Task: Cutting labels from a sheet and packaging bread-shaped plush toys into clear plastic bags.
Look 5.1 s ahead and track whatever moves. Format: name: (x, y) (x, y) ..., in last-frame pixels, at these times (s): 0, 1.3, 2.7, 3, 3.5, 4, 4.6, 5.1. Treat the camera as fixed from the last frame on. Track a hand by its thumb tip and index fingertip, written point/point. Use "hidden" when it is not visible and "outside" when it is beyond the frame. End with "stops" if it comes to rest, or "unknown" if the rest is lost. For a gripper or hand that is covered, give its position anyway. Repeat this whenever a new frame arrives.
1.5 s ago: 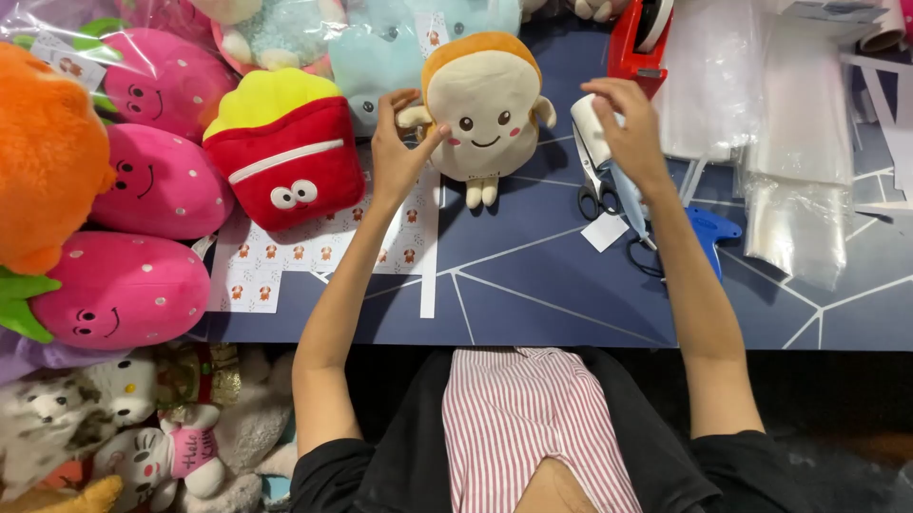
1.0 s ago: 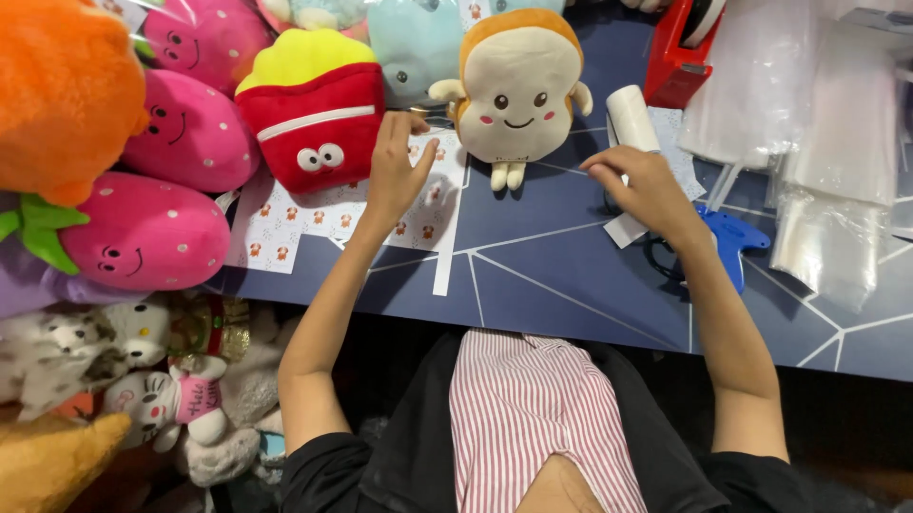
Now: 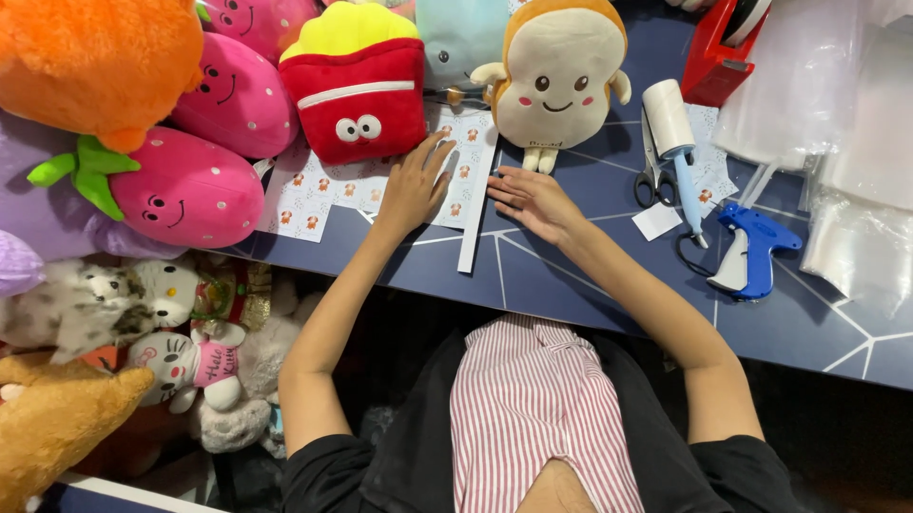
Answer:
printed label sheet: (378, 182) (381, 180) (614, 34) (596, 33) (596, 34) (585, 1) outside outside
black-handled scissors: (653, 171) (653, 171) (653, 171) (653, 171) (659, 174) (708, 198) (599, 170) (578, 155)
left hand: (446, 172)/(454, 141) (431, 163)/(452, 137) (500, 104)/(485, 78) (493, 102)/(477, 80) (487, 105)/(480, 79) (479, 90)/(462, 66) (518, 33)/(494, 7) (546, 51)/(534, 20)
right hand: (504, 180)/(501, 171) (482, 182)/(479, 156) (846, 60)/(860, 28) (699, 196)/(691, 191) (660, 198)/(678, 202) (714, 197)/(705, 209) (579, 224)/(591, 204) (556, 198)/(560, 174)

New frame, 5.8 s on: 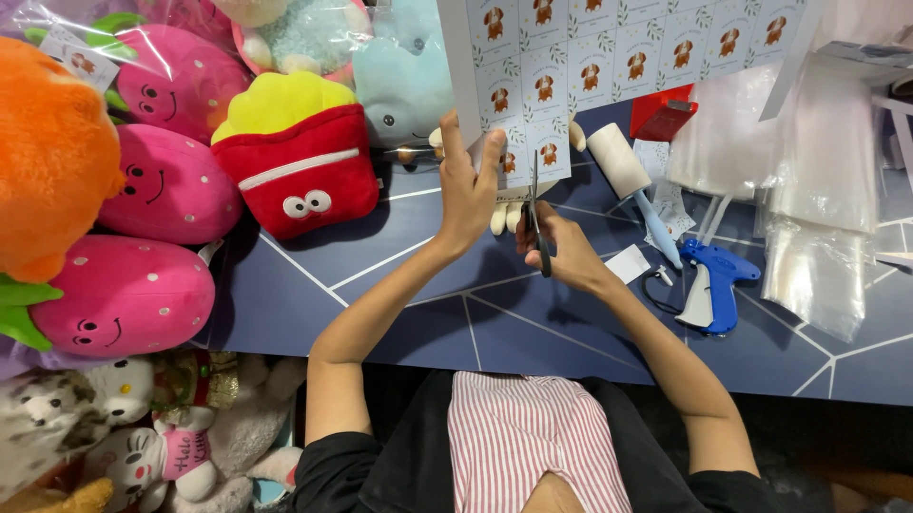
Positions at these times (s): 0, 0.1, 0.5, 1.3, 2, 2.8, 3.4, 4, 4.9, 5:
right hand: (519, 263)/(519, 232) (521, 263)/(519, 233) (520, 262)/(519, 234) (525, 264)/(518, 234) (525, 266)/(519, 234) (534, 270)/(520, 236) (533, 263)/(521, 237) (528, 263)/(528, 246) (527, 256)/(536, 255) (529, 257)/(536, 256)

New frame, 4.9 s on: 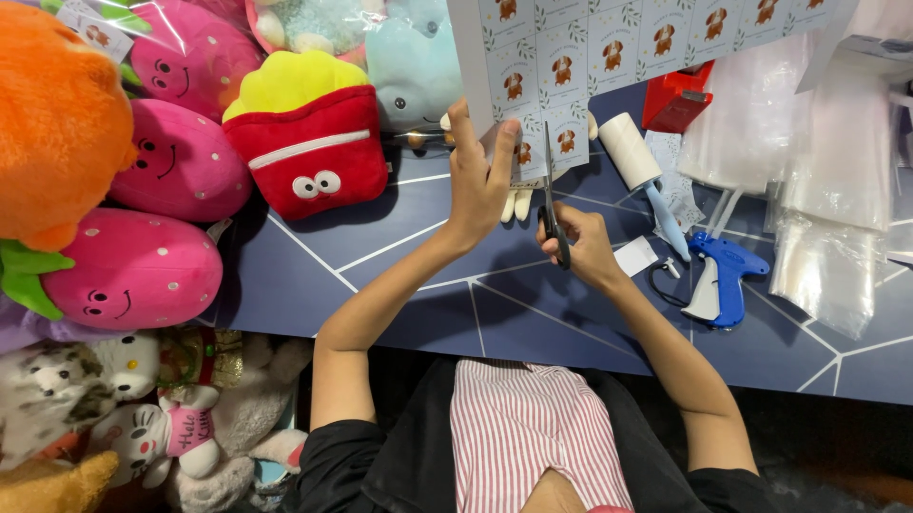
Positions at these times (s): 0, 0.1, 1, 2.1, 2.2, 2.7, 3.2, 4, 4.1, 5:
printed label sheet: (645, 29) (645, 29) (645, 23) (662, 36) (661, 37) (658, 33) (560, 8) (629, 150) (620, 152) (625, 118)
black-handled scissors: (551, 197) (549, 197) (550, 194) (561, 203) (560, 203) (559, 203) (546, 211) (748, 66) (708, 60) (766, 55)
left hand: (510, 124)/(486, 95) (509, 125)/(487, 97) (511, 124)/(491, 93) (525, 138)/(510, 110) (526, 140)/(509, 110) (528, 141)/(508, 110) (468, 100)/(430, 60) (502, 132)/(509, 80) (502, 128)/(515, 88) (527, 98)/(494, 66)
right hand: (537, 242)/(545, 243) (539, 243)/(545, 244) (534, 232)/(551, 246) (538, 233)/(553, 244) (538, 234)/(555, 245) (539, 231)/(556, 246) (539, 256)/(557, 259) (701, 74)/(738, 49) (667, 91)/(697, 74) (708, 62)/(734, 70)

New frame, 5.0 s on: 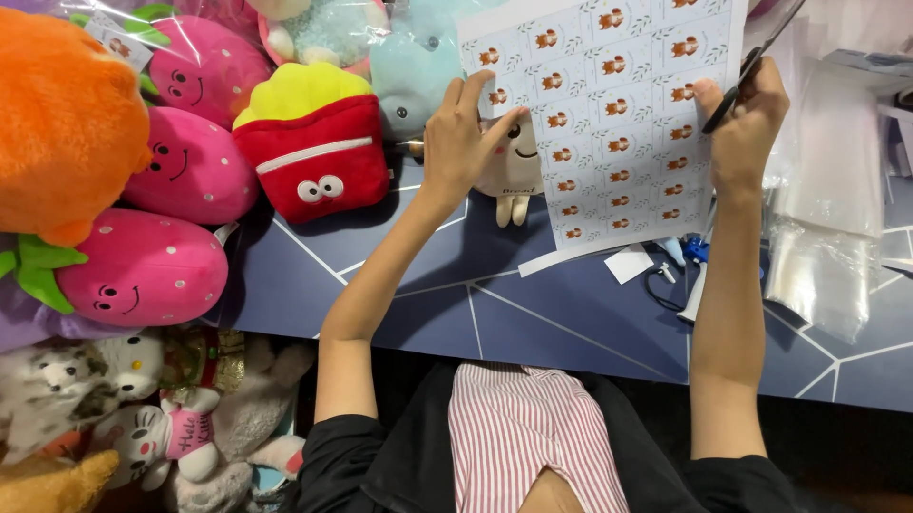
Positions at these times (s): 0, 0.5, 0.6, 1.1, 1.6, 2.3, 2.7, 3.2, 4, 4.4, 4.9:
printed label sheet: (616, 128) (588, 147) (580, 146) (614, 135) (620, 143) (627, 146) (625, 148) (624, 146) (626, 143) (617, 144) (615, 144)
black-handled scissors: (749, 68) (757, 103) (647, 166) (548, 210) (549, 205) (552, 204) (552, 203) (552, 202) stops
left hand: (523, 109)/(492, 80) (501, 104)/(502, 116) (501, 103)/(500, 114) (515, 123)/(511, 136) (524, 137)/(522, 143) (521, 149)/(518, 144) stops
right hand: (695, 76)/(720, 83) (699, 113)/(715, 104) (637, 218)/(608, 201) (557, 249)/(528, 248) (550, 243)/(524, 229) (545, 246)/(525, 227) (545, 244)/(528, 229) (542, 244)/(530, 237) (539, 241)/(537, 243) (537, 237)/(543, 248) (536, 235)/(548, 252)

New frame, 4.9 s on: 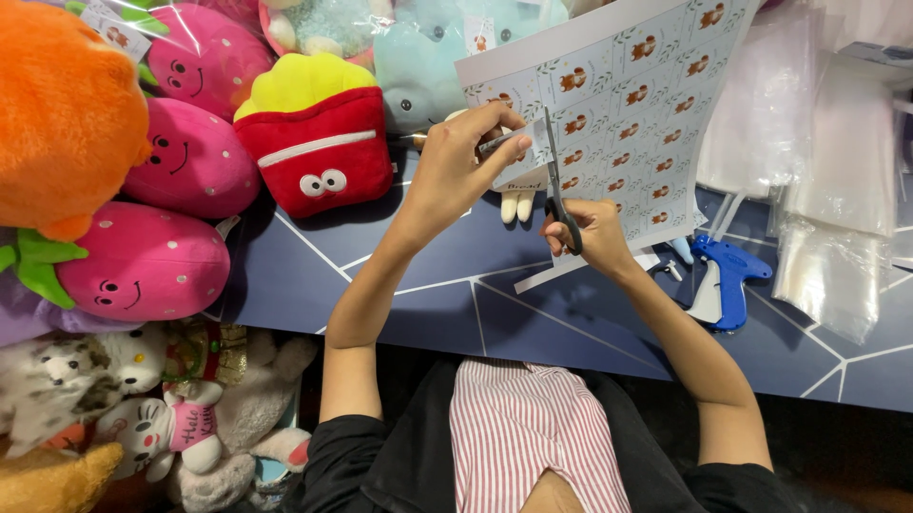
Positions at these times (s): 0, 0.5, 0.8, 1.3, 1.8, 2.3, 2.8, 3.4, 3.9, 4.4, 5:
printed label sheet: (623, 131) (623, 129) (617, 129) (583, 152) (573, 168) (561, 187) (564, 196) (562, 181) (577, 164) (553, 151) (563, 124)
black-handled scissors: (555, 185) (555, 184) (558, 178) (535, 191) (669, 145) (684, 182) (683, 194) hidden hidden hidden hidden
small cut-out label: (525, 147) (523, 145) (521, 142) (465, 102) (458, 105) (442, 139) (445, 145) (433, 154) (445, 176) (428, 160) (423, 145)
left hand: (526, 138)/(525, 132) (526, 138)/(525, 130) (524, 133)/(526, 124) (467, 85)/(454, 81) (463, 91)/(451, 83) (446, 129)/(429, 118) (451, 134)/(429, 128) (439, 144)/(419, 123) (451, 171)/(449, 143) (432, 145)/(424, 148) (422, 128)/(415, 130)
right hand: (540, 226)/(551, 243) (537, 224)/(552, 240) (540, 212)/(547, 230) (535, 223)/(540, 245) (657, 179)/(642, 177) (682, 197)/(706, 193) (691, 198)/(692, 202) (640, 140)/(641, 132) (636, 100)/(628, 86) (668, 149)/(732, 109) (652, 178)/(682, 137)

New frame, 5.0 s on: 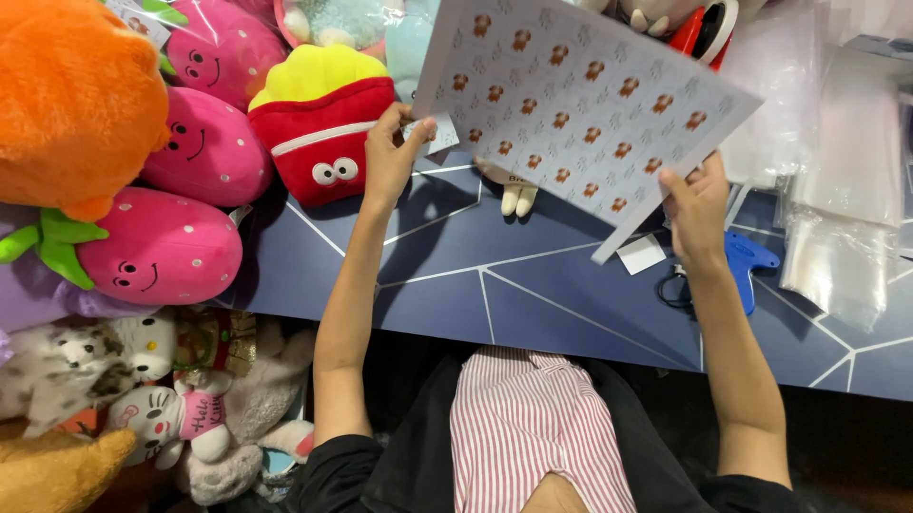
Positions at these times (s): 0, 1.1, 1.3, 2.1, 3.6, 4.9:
printed label sheet: (573, 114) outside stops
small cut-out label: (435, 135) outside (476, 17) (565, 196) (567, 199) (558, 149)
blue tagging gun: (743, 264) (743, 264) (743, 264) (743, 264) (734, 270) (676, 174)
left hand: (434, 118)/(428, 121) outside outside (580, 182)/(576, 171) (568, 190)/(570, 189) (561, 132)/(560, 120)
right hand: (661, 168)/(690, 128) outside (653, 10)/outside (623, 171)/(620, 153) (752, 255)/(771, 275) (657, 190)/(636, 164)

